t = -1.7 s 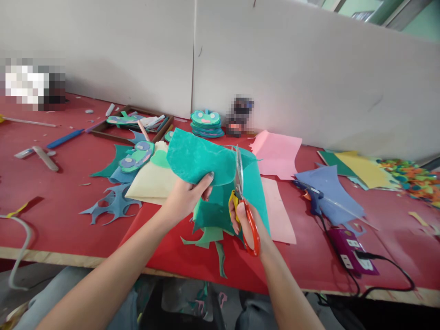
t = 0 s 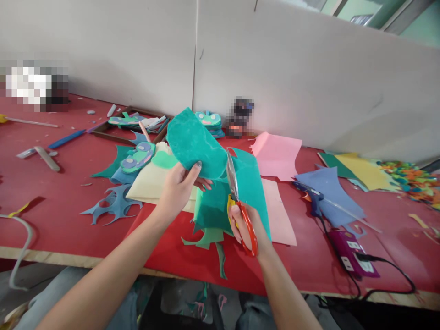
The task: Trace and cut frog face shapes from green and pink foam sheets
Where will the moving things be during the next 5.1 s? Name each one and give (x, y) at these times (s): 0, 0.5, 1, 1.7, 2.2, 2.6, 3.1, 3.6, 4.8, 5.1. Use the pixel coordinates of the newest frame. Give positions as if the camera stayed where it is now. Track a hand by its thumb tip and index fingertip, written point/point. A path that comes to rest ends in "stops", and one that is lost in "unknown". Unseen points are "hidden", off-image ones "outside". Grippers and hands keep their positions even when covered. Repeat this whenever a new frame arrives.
teal green foam piece with traced outline: (196, 146) (202, 150) (207, 152) (208, 153) (204, 152) (202, 155) (202, 154) (202, 155) (203, 150) (203, 150)
left hand: (204, 164)/(207, 175) (208, 166)/(208, 178) (213, 169)/(211, 183) (214, 171)/(212, 189) (204, 166)/(203, 175) (216, 174)/(215, 187) (214, 175)/(211, 190) (213, 176)/(207, 192) (209, 168)/(207, 180) (207, 168)/(204, 179)

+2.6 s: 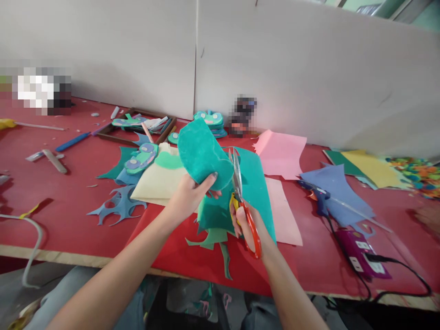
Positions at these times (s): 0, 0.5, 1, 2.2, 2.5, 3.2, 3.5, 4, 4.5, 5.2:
teal green foam piece with traced outline: (204, 155) (205, 154) (205, 154) (206, 150) (205, 150) (205, 148) (210, 149) (210, 149) (209, 150) (213, 151)
left hand: (219, 174)/(218, 187) (217, 175)/(214, 190) (216, 176)/(210, 191) (212, 168)/(210, 180) (210, 167)/(207, 179) (206, 164)/(204, 176) (209, 165)/(207, 177) (208, 166)/(206, 179) (204, 164)/(200, 174) (213, 170)/(209, 177)

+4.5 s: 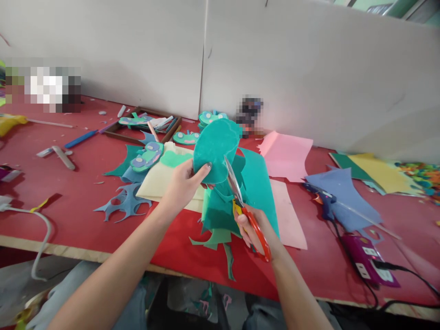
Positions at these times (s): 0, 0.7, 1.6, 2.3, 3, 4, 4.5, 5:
teal green foam piece with traced outline: (217, 150) (220, 151) (230, 153) (227, 153) (226, 160) (223, 164) stops
left hand: (211, 163)/(206, 174) (219, 170)/(216, 177) (216, 169)/(214, 176) (216, 168)/(212, 179) (228, 177)/(225, 181) (228, 184)/(222, 194) stops

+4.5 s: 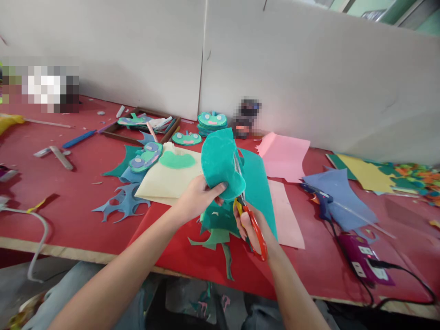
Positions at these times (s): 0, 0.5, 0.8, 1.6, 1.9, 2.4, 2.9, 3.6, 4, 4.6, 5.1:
teal green foam piece with traced outline: (221, 164) (221, 165) (220, 165) (219, 165) (219, 164) (218, 166) (216, 168) (222, 172) stops
left hand: (228, 183)/(225, 194) (227, 184)/(223, 193) (226, 183)/(221, 192) (218, 171)/(218, 179) (217, 171)/(213, 182) (216, 169)/(215, 176) (214, 169)/(213, 176) (221, 173)/(220, 180) (221, 172)/(224, 173) (221, 172)/(226, 169) (220, 173)/(220, 179)

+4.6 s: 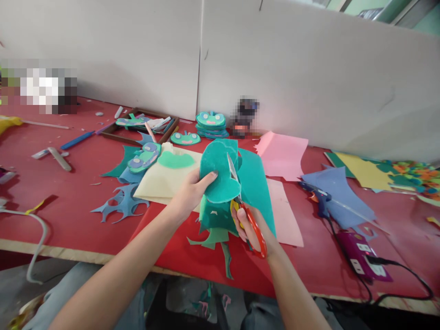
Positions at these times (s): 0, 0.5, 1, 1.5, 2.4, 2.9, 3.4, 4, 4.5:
teal green foam piece with traced outline: (220, 171) (220, 172) (223, 174) (223, 173) (223, 177) (230, 182) stops
left hand: (219, 172)/(224, 169) (218, 172)/(218, 178) (222, 175)/(224, 179) (222, 175)/(226, 175) (222, 178)/(224, 181) (232, 188)/(229, 194) (233, 190)/(227, 198) (234, 189)/(226, 202) (233, 186)/(229, 198)

